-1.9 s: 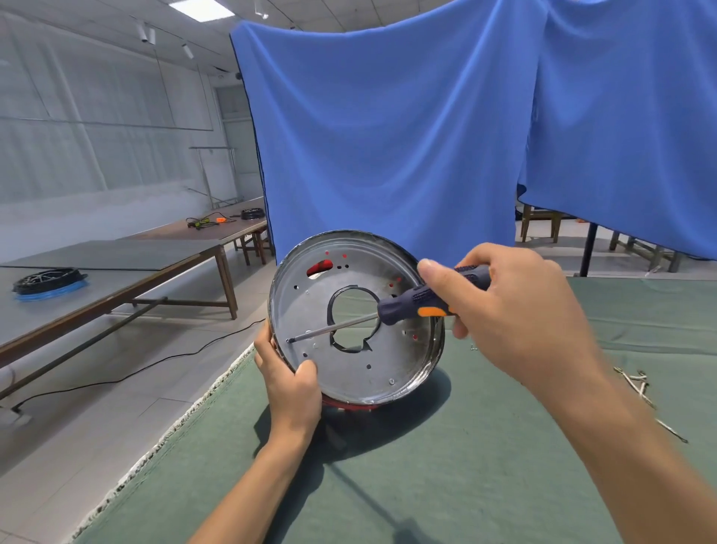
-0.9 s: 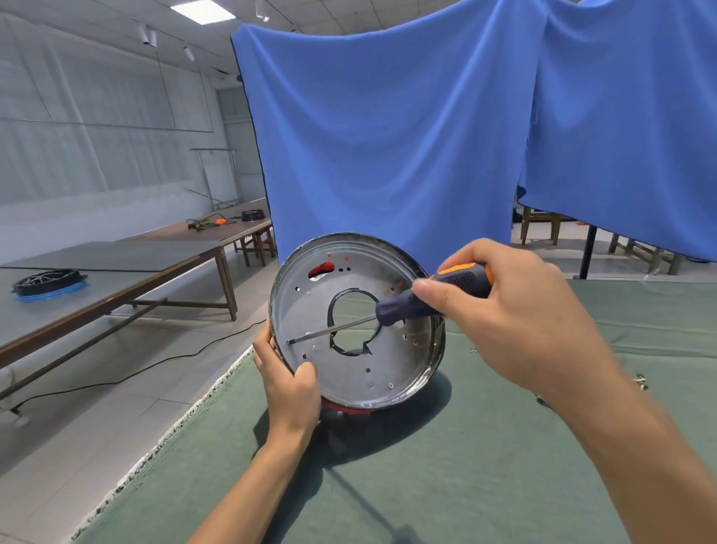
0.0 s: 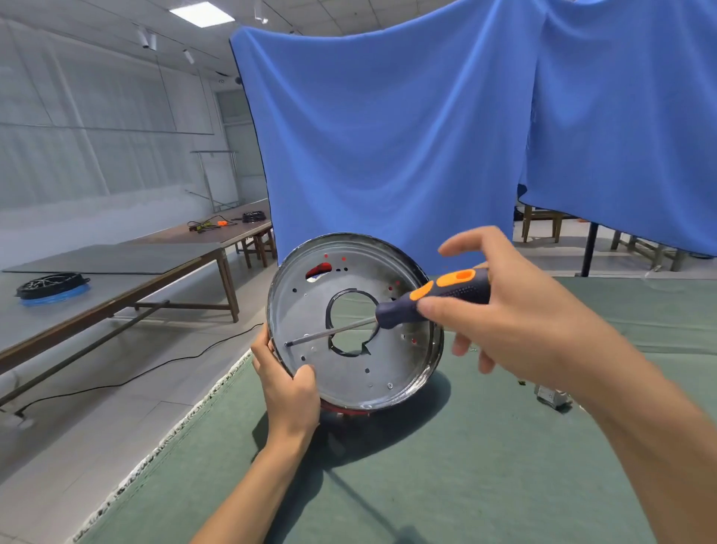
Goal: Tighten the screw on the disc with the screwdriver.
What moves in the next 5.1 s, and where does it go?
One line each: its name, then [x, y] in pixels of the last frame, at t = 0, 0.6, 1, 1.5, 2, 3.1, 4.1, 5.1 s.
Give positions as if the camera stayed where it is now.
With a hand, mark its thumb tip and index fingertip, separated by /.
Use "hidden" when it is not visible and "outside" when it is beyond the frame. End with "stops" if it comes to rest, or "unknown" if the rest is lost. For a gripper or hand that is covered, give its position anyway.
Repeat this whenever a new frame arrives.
round metal disc with red base: [354, 323] [357, 322] [356, 322] [352, 323] [351, 324] [359, 323] [356, 347] [372, 341]
black and orange screwdriver: [389, 314] [390, 318] [398, 316] [385, 315] [380, 317] [398, 326] [427, 264] [493, 328]
left hand: [307, 367]/[280, 320] [311, 365]/[283, 315] [310, 369]/[283, 316] [309, 363]/[278, 317] [306, 366]/[277, 318] [311, 372]/[283, 317] [299, 375]/[274, 356] [307, 346]/[300, 341]
right hand: [412, 290]/[433, 272] [418, 265]/[450, 290] [438, 256]/[460, 288] [407, 283]/[435, 276] [403, 295]/[426, 289] [439, 258]/[462, 304] [460, 282]/[439, 288] [469, 344]/[471, 343]

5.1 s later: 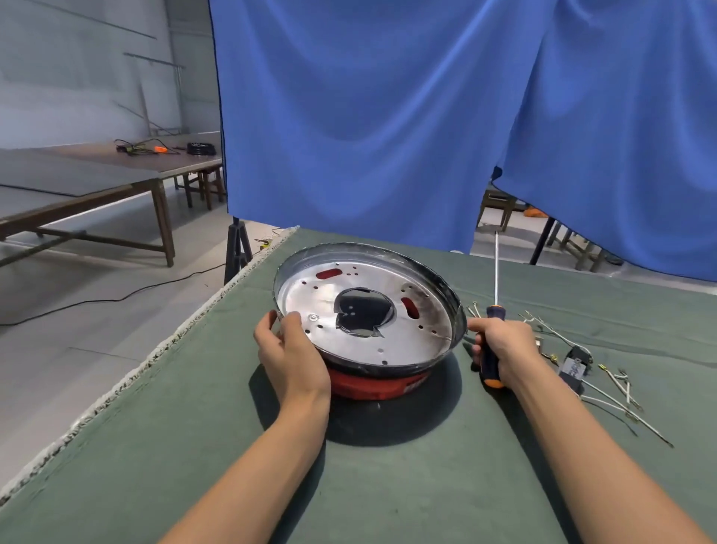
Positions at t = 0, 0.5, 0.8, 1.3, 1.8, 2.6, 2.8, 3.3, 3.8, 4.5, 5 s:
round metal disc with red base: [367, 315] [353, 304] [353, 305] [390, 312] [457, 439] [466, 443] stops
black and orange screwdriver: [495, 314] [486, 307] [487, 306] [557, 311] [546, 281] [513, 275] [503, 277] [474, 314] [464, 326] [497, 319] [505, 314]
left hand: [289, 313]/[277, 305] [298, 301]/[260, 302] [303, 305]/[269, 302] [316, 318]/[316, 313] [343, 356]/[330, 367] [460, 303]/[481, 321] [454, 289]/[463, 299] [323, 239]/[333, 244] [329, 240]/[346, 240] [349, 233]/[358, 237] [353, 220]/[362, 222]
right hand: [465, 328]/[469, 327] [469, 321]/[471, 326] [475, 315]/[469, 328] [507, 310]/[510, 315] [495, 308]/[506, 313] [460, 294]/[468, 303] [465, 268]/[465, 301] [445, 318]/[467, 339] [439, 335]/[461, 352] [468, 331]/[488, 352] [475, 329]/[488, 346]

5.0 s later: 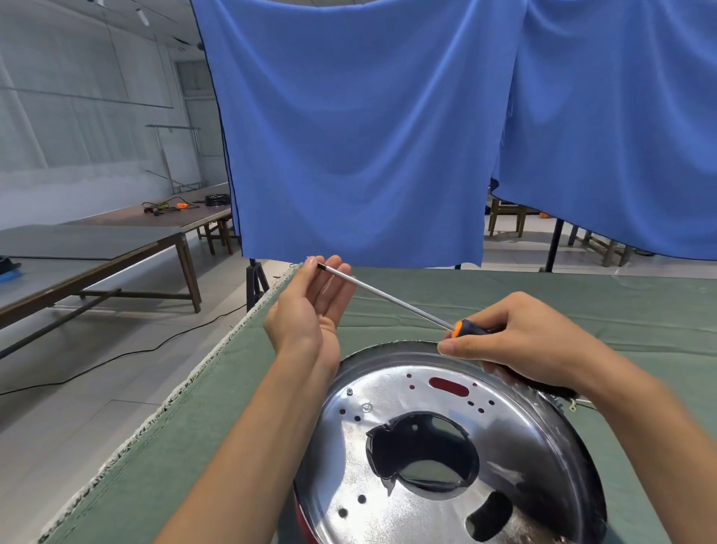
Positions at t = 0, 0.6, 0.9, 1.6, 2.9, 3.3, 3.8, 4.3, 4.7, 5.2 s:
round metal disc with red base: [437, 455] [437, 455] [437, 455] [422, 424] [456, 440] [439, 411] [375, 369] [418, 407] [419, 410] [413, 408]
black and orange screwdriver: [464, 331] [455, 335] [466, 316] [466, 308] [452, 319] [454, 316] [446, 317] [423, 283] [395, 304] [412, 316]
small silver screw: hidden [312, 252] [344, 216] [362, 205] [350, 220] [351, 216] [294, 229] [354, 123] [380, 188] [378, 243]
left hand: [321, 261]/[329, 262] [332, 257]/[343, 258] [370, 314]/[366, 298] [314, 354]/[311, 370] [359, 363]/[352, 377] [349, 348]/[352, 350] [286, 307]/[317, 312] [329, 349]/[357, 365] [329, 354]/[353, 372] [325, 356]/[350, 374]
right hand: [434, 348]/[456, 362] [426, 341]/[468, 377] [433, 321]/[461, 352] [451, 317]/[455, 325] [446, 332]/[440, 330] [451, 332]/[444, 332] [439, 335]/[428, 319] [430, 294]/[404, 314] [414, 332]/[373, 307] [383, 336]/[390, 320]

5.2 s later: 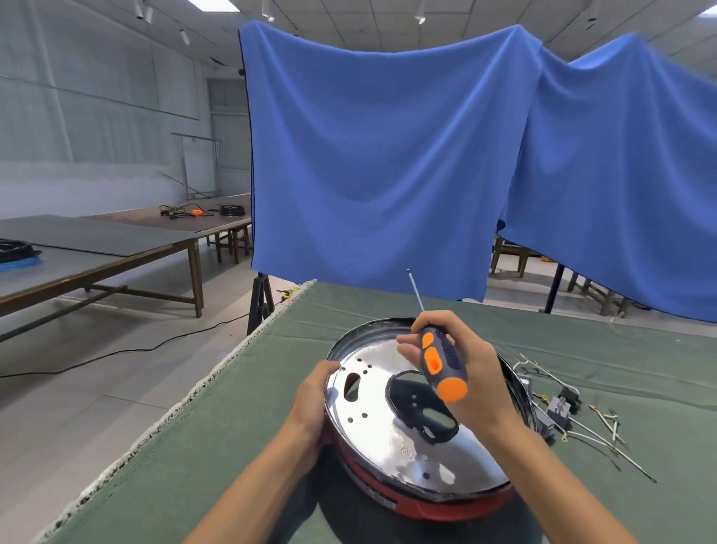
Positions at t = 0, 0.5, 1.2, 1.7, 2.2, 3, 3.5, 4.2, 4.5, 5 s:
round metal disc with red base: [428, 413] [427, 412] [434, 406] [444, 406] [440, 407] [433, 407] [435, 408] [436, 410] [434, 412] [430, 416]
black and orange screwdriver: [431, 334] [475, 307] [515, 290] [518, 297] [519, 296] [507, 302] [511, 301] [512, 301] [509, 301] [499, 306]
small silver screw: [408, 269] [389, 290] [362, 319] [361, 325] [362, 326] [359, 341] [360, 340] [356, 353] [356, 348] [355, 356]
left hand: [346, 364]/[366, 383] [338, 361]/[354, 382] [344, 353]/[347, 379] [346, 365]/[342, 383] [340, 383]/[361, 349] [331, 384]/[356, 327] [356, 349]/[342, 350] [339, 385]/[360, 324] [336, 382]/[353, 331] [341, 393]/[349, 382]
right hand: [404, 349]/[413, 336] [488, 281]/[464, 298] [541, 264]/[507, 276] [541, 272]/[509, 286] [540, 270]/[514, 286] [524, 276]/[497, 291] [529, 273]/[502, 289] [529, 274]/[504, 291] [526, 277]/[501, 293] [514, 280]/[492, 296]

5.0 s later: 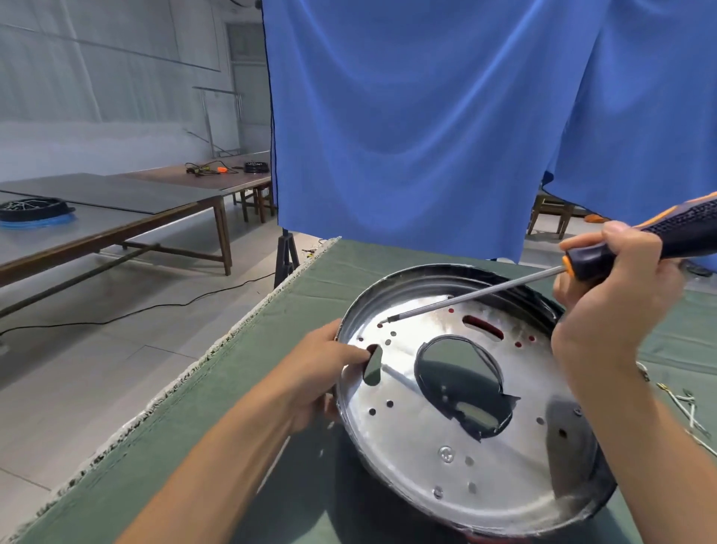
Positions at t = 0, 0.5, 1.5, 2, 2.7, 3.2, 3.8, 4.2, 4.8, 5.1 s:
round metal disc with red base: [470, 393] [483, 393] [489, 392] [496, 393] [495, 392] [497, 393] [497, 394] [488, 383] [478, 371] [471, 366]
black and orange screwdriver: [578, 264] [591, 259] hidden hidden [610, 255] [619, 252] [613, 255] [598, 257] stops
small silver screw: [383, 322] [384, 324] hidden hidden [389, 320] [391, 309] [389, 315] [382, 314] [375, 302] [375, 303]
left hand: [366, 362]/[376, 349] [369, 361]/[383, 345] [382, 360]/[395, 318] [381, 295]/[392, 301] [381, 306]/[385, 308] [381, 320]/[388, 309] [375, 319]/[381, 316] [367, 312]/[371, 311] [359, 306]/[362, 296] [352, 304]/[354, 293]
right hand: [602, 229]/[571, 250] [617, 223]/[582, 247] unknown

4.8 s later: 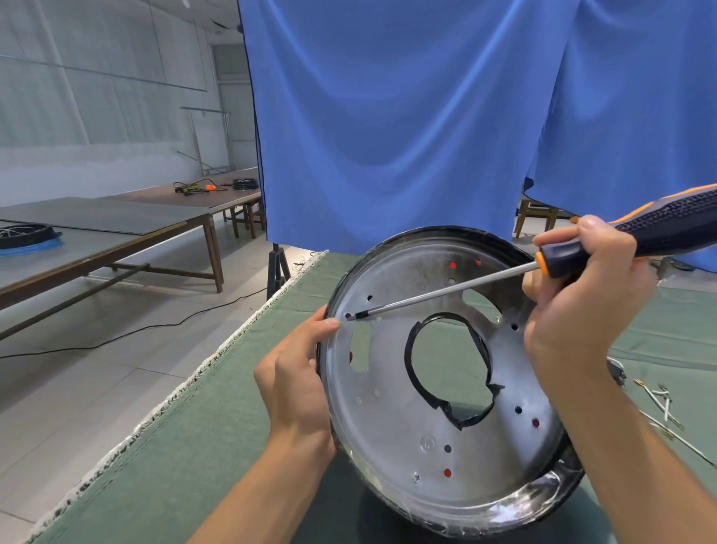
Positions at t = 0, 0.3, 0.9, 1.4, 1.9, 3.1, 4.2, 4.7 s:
round metal disc with red base: [453, 377] [446, 372] [446, 371] [445, 371] [443, 371] [426, 372] [415, 385] [414, 387]
black and orange screwdriver: [553, 260] [548, 262] [542, 266] [539, 266] [539, 266] [438, 249] [345, 226] [338, 230]
small silver screw: [351, 316] [349, 317] [348, 316] [346, 318] [348, 316] [321, 337] [320, 354] [313, 366]
left hand: [338, 321]/[340, 310] [331, 318]/[333, 308] [333, 320]/[331, 309] [331, 320]/[329, 310] [328, 324]/[329, 318] [321, 334]/[324, 351] [324, 344]/[336, 343] [314, 349]/[332, 345]
right hand: [574, 226]/[540, 245] [568, 226]/[537, 249] [563, 226]/[533, 250] [556, 228]/[525, 251] [561, 226]/[524, 251] [439, 208]/[440, 250] [319, 196]/[350, 231] [311, 222]/[346, 229]

